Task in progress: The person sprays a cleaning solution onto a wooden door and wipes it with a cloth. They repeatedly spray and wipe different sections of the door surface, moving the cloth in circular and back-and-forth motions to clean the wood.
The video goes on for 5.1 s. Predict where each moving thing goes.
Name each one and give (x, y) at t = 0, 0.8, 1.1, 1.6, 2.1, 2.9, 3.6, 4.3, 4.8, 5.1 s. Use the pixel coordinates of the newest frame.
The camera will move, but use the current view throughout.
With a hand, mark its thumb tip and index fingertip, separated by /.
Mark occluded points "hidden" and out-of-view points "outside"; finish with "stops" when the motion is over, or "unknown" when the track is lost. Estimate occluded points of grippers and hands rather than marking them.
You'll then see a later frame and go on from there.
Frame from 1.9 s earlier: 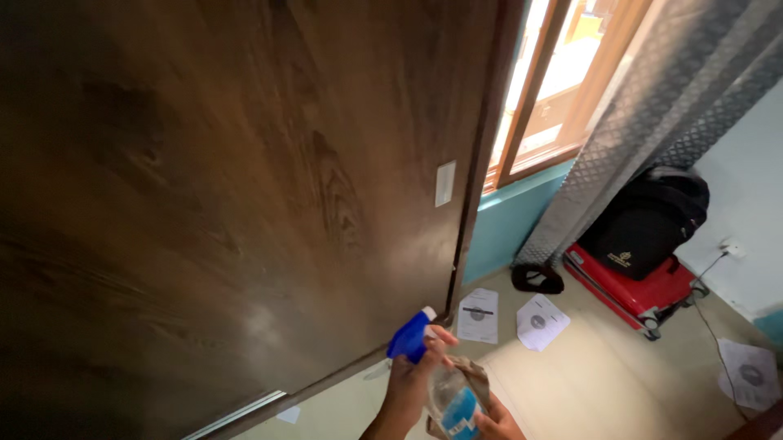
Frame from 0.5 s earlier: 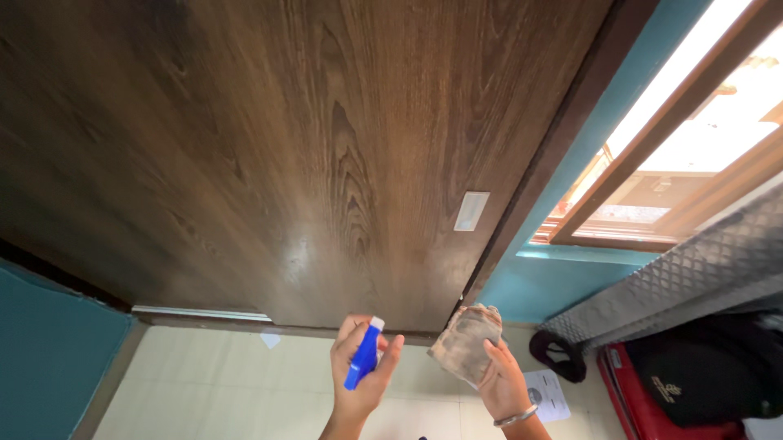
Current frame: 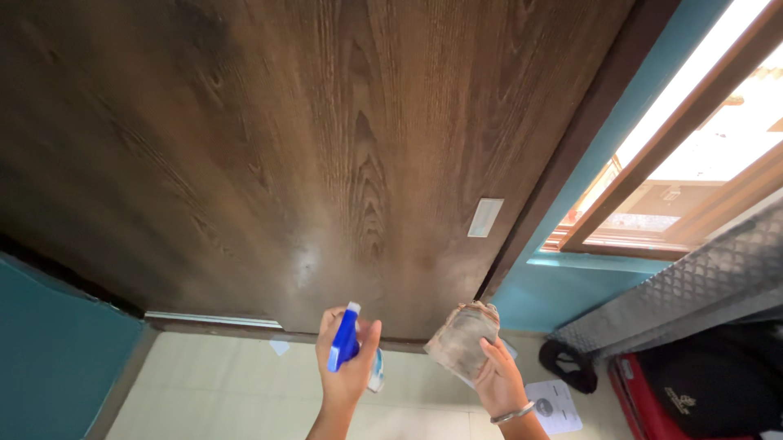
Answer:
clear spray bottle with blue trigger head: (355, 350) (266, 340) (220, 333) (193, 321) (184, 328) (189, 350) (154, 335) (125, 340) (114, 343) (147, 354)
folded grey-brown cleaning cloth: (465, 342) (383, 339) (351, 334) (323, 329) (318, 332) (349, 321) (354, 320) (308, 323) (315, 362) (316, 370)
left hand: (378, 327)/(365, 322) (292, 321)/(282, 315) (244, 314)/(234, 312) (217, 300)/(207, 297) (205, 308)/(195, 305) (205, 323)/(195, 329) (165, 303)/(157, 319) (151, 321)/(144, 312) (144, 317)/(133, 325) (177, 331)/(173, 331)
right hand: (484, 340)/(471, 318) (398, 342)/(393, 316) (366, 334)/(364, 312) (337, 330)/(336, 310) (332, 331)/(332, 313) (365, 321)/(359, 301) (370, 317)/(367, 296) (323, 320)/(325, 298) (331, 363)/(330, 346) (334, 372)/(336, 348)

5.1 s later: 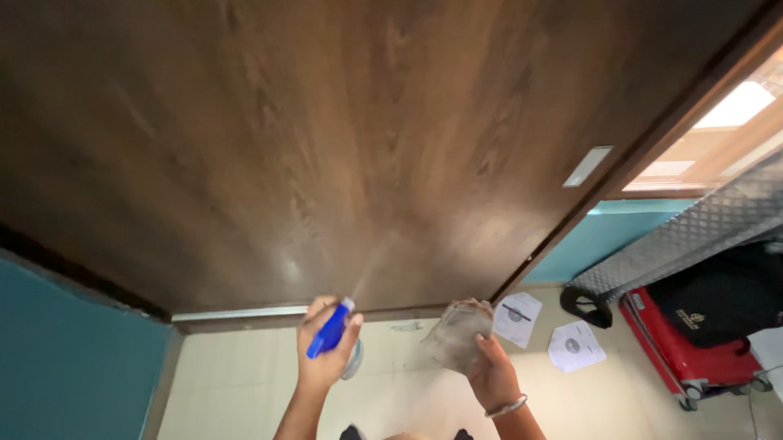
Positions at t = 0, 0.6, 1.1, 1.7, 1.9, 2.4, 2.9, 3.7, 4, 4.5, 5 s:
clear spray bottle with blue trigger head: (336, 341) (454, 351) (529, 327) (520, 237) (490, 216) (484, 208) (457, 203) (625, 283) (734, 388) outside outside
folded grey-brown cleaning cloth: (458, 336) (539, 344) (598, 340) (593, 287) (585, 275) (559, 260) (555, 249) (682, 375) outside outside outside
left hand: (358, 317)/(351, 317) (454, 327)/(443, 336) (518, 305)/(505, 312) (515, 235)/(502, 233) (478, 212)/(466, 212) (471, 212)/(458, 212) (436, 204)/(423, 202) (620, 280)/(609, 284) (734, 401)/(716, 397) outside outside
right hand: (482, 337)/(467, 314) (563, 343)/(542, 319) (624, 343)/(604, 317) (619, 291)/(604, 273) (610, 278)/(601, 259) (582, 261)/(569, 247) (578, 249)/(561, 231) (716, 389)/(708, 362) outside outside outside

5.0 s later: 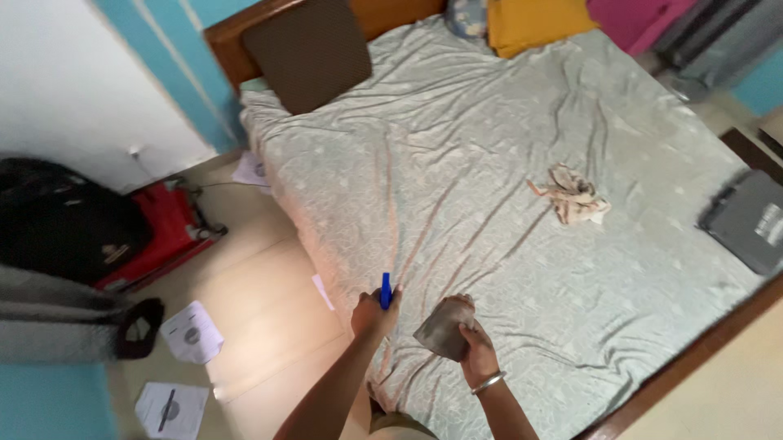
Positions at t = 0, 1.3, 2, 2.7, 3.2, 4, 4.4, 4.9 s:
clear spray bottle with blue trigger head: (384, 297) (440, 225) hidden hidden hidden hidden hidden hidden
folded grey-brown cleaning cloth: (444, 328) (429, 282) (256, 439) outside outside hidden hidden hidden
left hand: (403, 291)/(388, 299) (420, 263)/(430, 274) outside/(235, 419) outside outside unknown
right hand: (464, 325)/(455, 313) (447, 273)/(436, 269) (270, 407)/(257, 404) outside outside outside outside outside

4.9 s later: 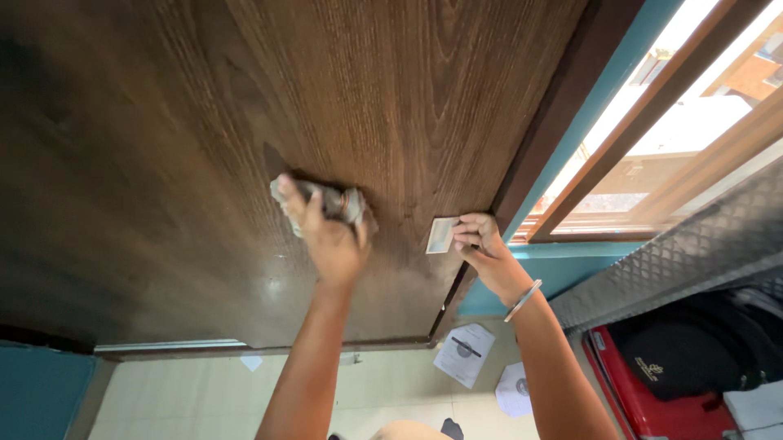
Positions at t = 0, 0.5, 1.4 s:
folded grey-brown cleaning cloth: (324, 205) (306, 182) (298, 194)
left hand: (359, 211)/(313, 192) (368, 191)/(314, 173) (334, 211)/(307, 184)

